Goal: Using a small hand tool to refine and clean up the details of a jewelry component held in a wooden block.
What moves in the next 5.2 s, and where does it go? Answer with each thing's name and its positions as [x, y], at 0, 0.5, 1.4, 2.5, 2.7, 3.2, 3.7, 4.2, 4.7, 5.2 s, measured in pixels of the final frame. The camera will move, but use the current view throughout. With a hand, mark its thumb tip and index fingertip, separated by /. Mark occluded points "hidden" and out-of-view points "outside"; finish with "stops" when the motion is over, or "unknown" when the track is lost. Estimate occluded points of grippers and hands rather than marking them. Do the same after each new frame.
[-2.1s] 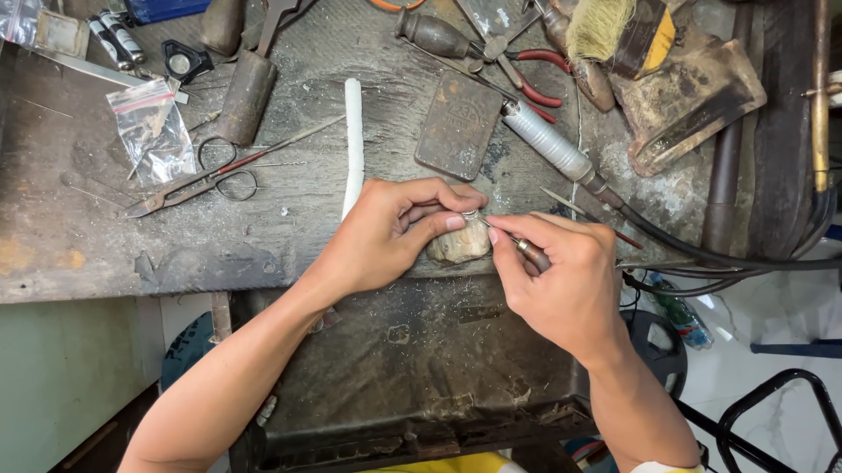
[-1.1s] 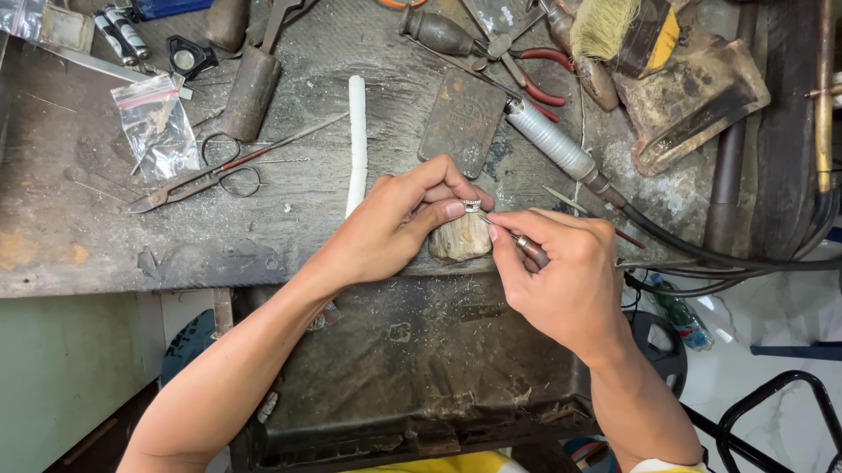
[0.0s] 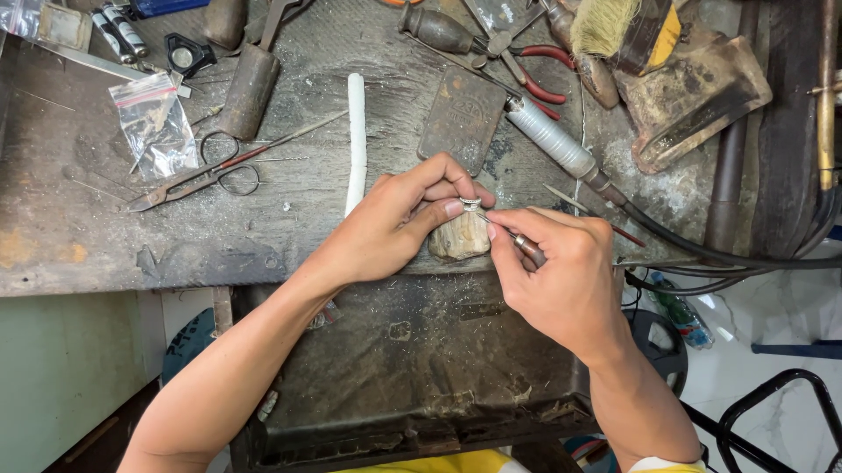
small metal-handled graver tool: [526, 246] [526, 246] [526, 244] [515, 228] [518, 230] [526, 237] [535, 244] stops
left hand: [460, 202]/[478, 201] [463, 208]/[480, 199] [474, 213]/[471, 215] [468, 210]/[464, 221] [466, 212]/[463, 220] [469, 209]/[466, 219] [465, 208]/[479, 205] [472, 212]/[486, 202] [470, 212]/[483, 207] [472, 214]/[479, 211]
right hand: [501, 218]/[486, 226] [503, 219]/[490, 227] [502, 216]/[490, 232] [493, 215]/[508, 243] [491, 219]/[508, 250] [489, 226]/[512, 252] [505, 224]/[489, 225] [508, 223]/[485, 219] stops

